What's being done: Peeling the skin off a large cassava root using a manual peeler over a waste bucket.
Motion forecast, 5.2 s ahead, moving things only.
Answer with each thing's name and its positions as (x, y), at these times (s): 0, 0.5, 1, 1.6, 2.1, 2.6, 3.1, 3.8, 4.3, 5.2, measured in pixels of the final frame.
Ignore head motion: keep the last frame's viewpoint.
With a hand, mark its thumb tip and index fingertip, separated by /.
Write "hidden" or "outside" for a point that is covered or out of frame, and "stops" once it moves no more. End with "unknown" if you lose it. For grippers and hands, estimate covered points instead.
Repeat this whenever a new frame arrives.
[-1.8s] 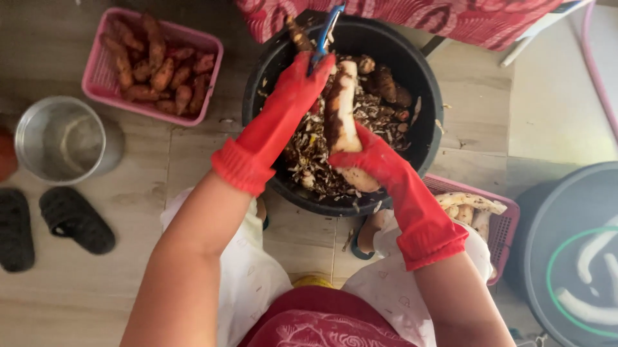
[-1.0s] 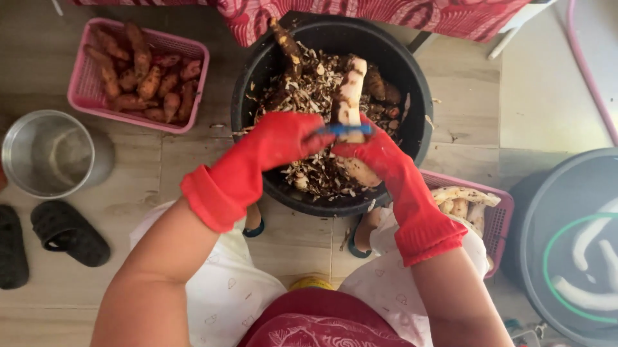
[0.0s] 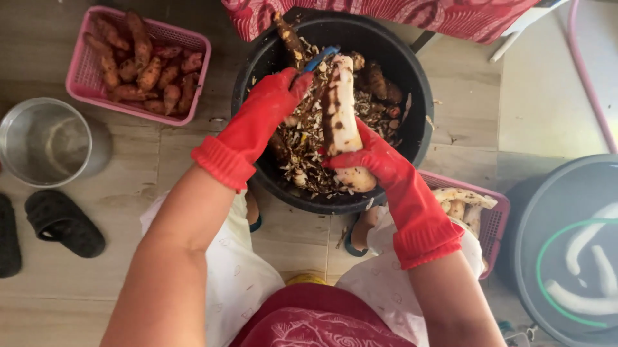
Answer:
large partly peeled cassava root: (342, 123) (352, 118) (363, 110) (363, 109) (362, 108) (362, 116) (362, 122) (367, 114) (372, 111) (384, 113)
blue vegetable peeler: (316, 62) (333, 71) (353, 120) (351, 120) (350, 118) (334, 72) (330, 68) (330, 56) (327, 57) (346, 77)
left hand: (314, 83)/(307, 84) (327, 94)/(319, 97) (343, 128)/(331, 123) (340, 129)/(331, 120) (342, 128)/(330, 124) (326, 89)/(320, 106) (328, 83)/(319, 83) (323, 86)/(324, 90) (325, 79)/(325, 91) (344, 93)/(344, 101)
right hand: (323, 166)/(329, 122) (322, 168)/(332, 116) (338, 145)/(349, 103) (335, 141)/(352, 100) (337, 145)/(355, 96) (342, 143)/(358, 95) (350, 142)/(358, 101) (354, 138)/(358, 102) (362, 135)/(369, 92) (404, 96)/(366, 106)

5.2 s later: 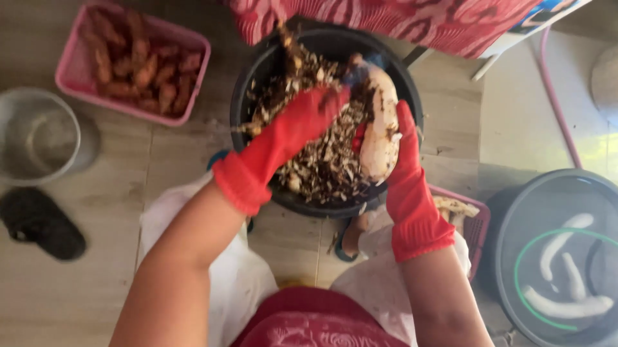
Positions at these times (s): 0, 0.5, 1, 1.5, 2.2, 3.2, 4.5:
large partly peeled cassava root: (382, 118) (386, 114) (383, 119) (392, 116) (377, 133) (378, 136) (370, 130)
blue vegetable peeler: (349, 81) (357, 57) (350, 63) (346, 53) (366, 88) (354, 59) (351, 62)
left hand: (347, 96)/(345, 104) (345, 82)/(340, 97) (345, 80)/(337, 88) (346, 79)/(342, 90) (328, 83)/(336, 85) (336, 91)/(330, 84) (328, 94)/(319, 90)
right hand: (402, 103)/(366, 110) (410, 94)/(363, 112) (405, 98)/(361, 115) (423, 104)/(377, 117) (392, 101)/(366, 109) (393, 106)/(360, 124) (348, 140)/(367, 97)

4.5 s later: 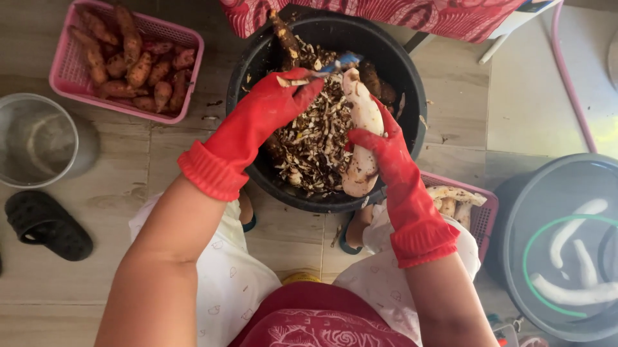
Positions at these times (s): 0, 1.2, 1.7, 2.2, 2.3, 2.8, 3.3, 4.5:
large partly peeled cassava root: (367, 128) (360, 121) (363, 117) (360, 123) (359, 124) (387, 118) (401, 114) (397, 109)
blue vegetable peeler: (332, 67) (327, 54) (336, 74) (325, 67) (342, 82) (328, 118) (321, 137) (321, 137)
left hand: (321, 94)/(313, 89) (319, 86)/(313, 81) (328, 88)/(319, 84) (313, 85)/(307, 87) (327, 100)/(323, 93) (327, 136)/(319, 127) (280, 145)/(272, 139) (304, 138)/(293, 141)
right hand: (345, 139)/(362, 94) (343, 135)/(363, 93) (344, 137)/(364, 95) (339, 142)/(358, 101) (340, 140)/(358, 100) (365, 116)/(384, 93) (384, 111)/(398, 89) (373, 106)/(391, 88)

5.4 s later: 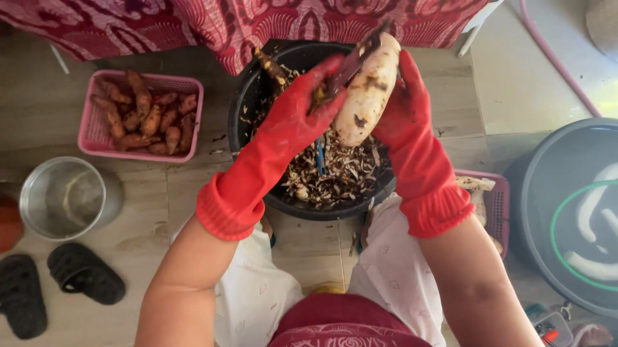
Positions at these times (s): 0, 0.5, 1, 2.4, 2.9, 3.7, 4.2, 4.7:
large partly peeled cassava root: (369, 90) (378, 90) (370, 83) (376, 85) (378, 80) (393, 86) (387, 80) (394, 85)
dark-bladed kitchen knife: (350, 65) (360, 106) (361, 123) (362, 116) (364, 110) (382, 134) (383, 113) (374, 126)
left hand: (343, 99)/(338, 61) (347, 99)/(356, 102) (342, 148)/(347, 86) (346, 139)/(362, 82) (358, 131)/(361, 76) (350, 160)/(373, 95) (371, 133)/(363, 84) (355, 151)/(368, 91)
right hand: (404, 55)/(362, 47) (380, 73)/(365, 72) (369, 88)/(381, 48) (392, 46)/(353, 63) (395, 46)/(360, 63) (423, 41)/(385, 56) (422, 50)/(384, 63) (421, 47)/(386, 62)

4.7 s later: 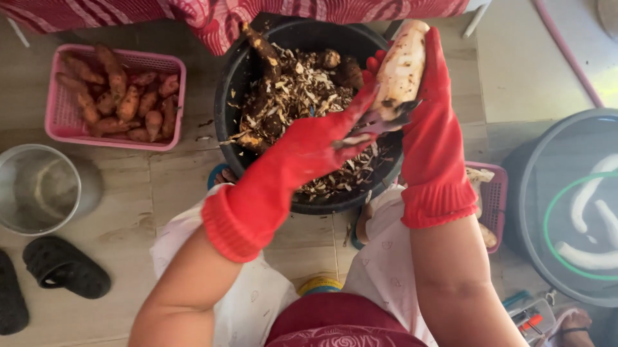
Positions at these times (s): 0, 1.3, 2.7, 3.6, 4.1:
large partly peeled cassava root: (400, 74) (339, 90) (327, 111) (334, 117) (338, 116)
dark-bladed kitchen knife: (378, 123) (325, 70) (314, 101) stops
left hand: (355, 150)/(373, 84) (306, 64)/(326, 53) (314, 115)/(298, 48) (317, 116)/(290, 63) (313, 120)/(295, 50)
right hand: (434, 32)/(391, 46) (327, 107)/(317, 84) (331, 148)/(336, 115) (332, 145)/(333, 104) (329, 149)/(316, 114)

